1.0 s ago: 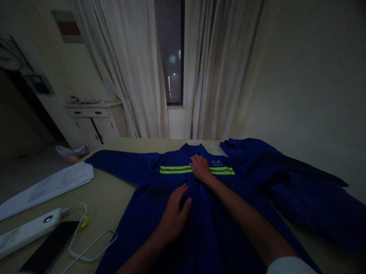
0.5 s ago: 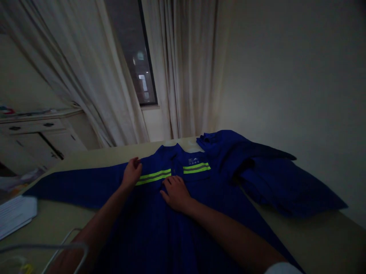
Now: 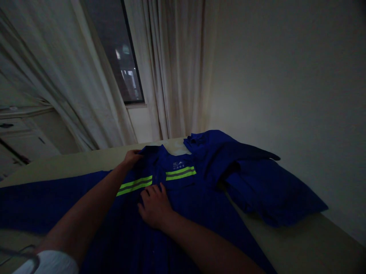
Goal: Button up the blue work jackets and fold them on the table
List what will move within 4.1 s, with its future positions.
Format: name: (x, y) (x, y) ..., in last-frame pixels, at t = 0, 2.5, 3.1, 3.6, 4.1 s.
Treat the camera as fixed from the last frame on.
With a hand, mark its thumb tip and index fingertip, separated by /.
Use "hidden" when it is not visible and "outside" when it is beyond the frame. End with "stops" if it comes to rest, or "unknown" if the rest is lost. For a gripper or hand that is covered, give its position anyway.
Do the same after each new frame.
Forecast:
blue work jacket with reflective stripes: (163, 213) (157, 228) (158, 219) (164, 221) (156, 244)
left hand: (148, 155)/(143, 152) (107, 179)/(103, 180) (114, 176)/(110, 166) (156, 189)/(157, 176) (94, 179)/(106, 177)
right hand: (136, 204)/(140, 196) (200, 146)/(192, 150) (214, 146)/(220, 141) (244, 146)/(255, 136) (141, 208)/(130, 207)

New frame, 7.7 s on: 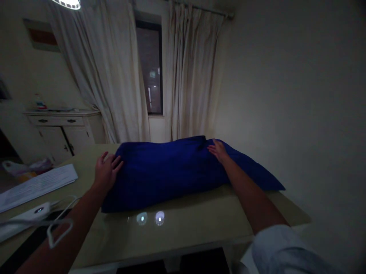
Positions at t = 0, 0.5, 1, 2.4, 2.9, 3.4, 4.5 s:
blue work jacket with reflective stripes: (166, 174) (164, 182) (173, 229) hidden hidden hidden hidden
folded blue work trousers: (247, 166) (247, 166) (247, 166) (239, 171) (235, 165) hidden (135, 148)
left hand: (113, 157)/(110, 152) (129, 184)/(124, 184) (129, 197)/(127, 198) (236, 195)/(227, 193) (236, 166)/(227, 167) unknown

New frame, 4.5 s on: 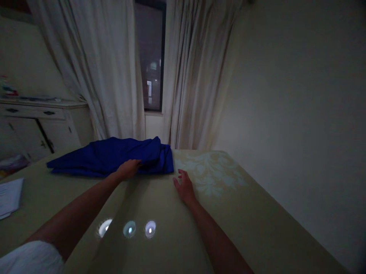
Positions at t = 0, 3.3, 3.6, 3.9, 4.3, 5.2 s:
folded blue work trousers: (117, 158) (132, 148) stops
blue work jacket with reflective stripes: hidden (183, 222) (176, 226) (170, 229) (173, 212) (185, 229)
left hand: (141, 163)/(142, 163) (184, 167)/(184, 169) unknown
right hand: (175, 178)/(178, 170) (279, 198)/(279, 193) unknown

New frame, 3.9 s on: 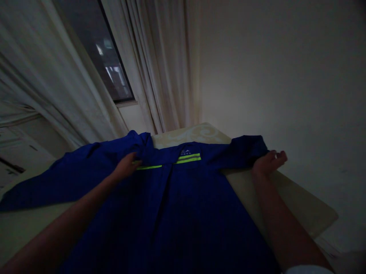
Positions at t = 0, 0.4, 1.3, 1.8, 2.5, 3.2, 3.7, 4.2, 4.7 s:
blue work jacket with reflective stripes: (163, 207) (161, 193) (169, 205) (168, 201) (166, 201) (170, 197) stops
right hand: (271, 153)/(280, 152) (253, 151)/(262, 148) (216, 149)/(219, 140) (164, 154)/(162, 152) stops

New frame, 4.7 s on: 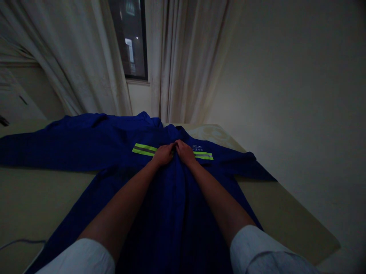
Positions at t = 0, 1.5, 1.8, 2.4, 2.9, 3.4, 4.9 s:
blue work jacket with reflective stripes: (174, 188) (181, 217) (179, 231) outside outside outside outside
left hand: (171, 152)/(176, 145) (186, 167)/(186, 159) (186, 241)/(188, 216) outside outside unknown
right hand: (177, 146)/(174, 144) outside outside unknown

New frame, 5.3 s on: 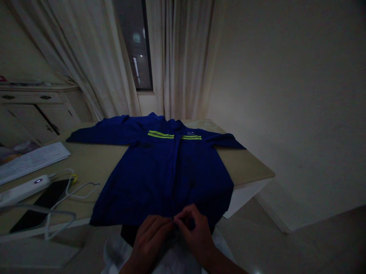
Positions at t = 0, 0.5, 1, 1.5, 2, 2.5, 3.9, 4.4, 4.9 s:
left hand: (168, 230)/(174, 225) (168, 234)/(175, 229) (167, 227)/(172, 220) (163, 229)/(169, 226) (163, 230)/(169, 227) (170, 254)/(170, 250) (173, 228)/(169, 241) (168, 227)/(167, 241) (170, 234)/(168, 232)
right hand: (176, 219)/(180, 218) (174, 219)/(175, 222) (172, 221)/(173, 214) (172, 222)/(174, 221) (169, 218)/(172, 219) (169, 216)/(171, 217) (173, 228)/(175, 224) (173, 224)/(176, 221) (170, 224)/(175, 221)

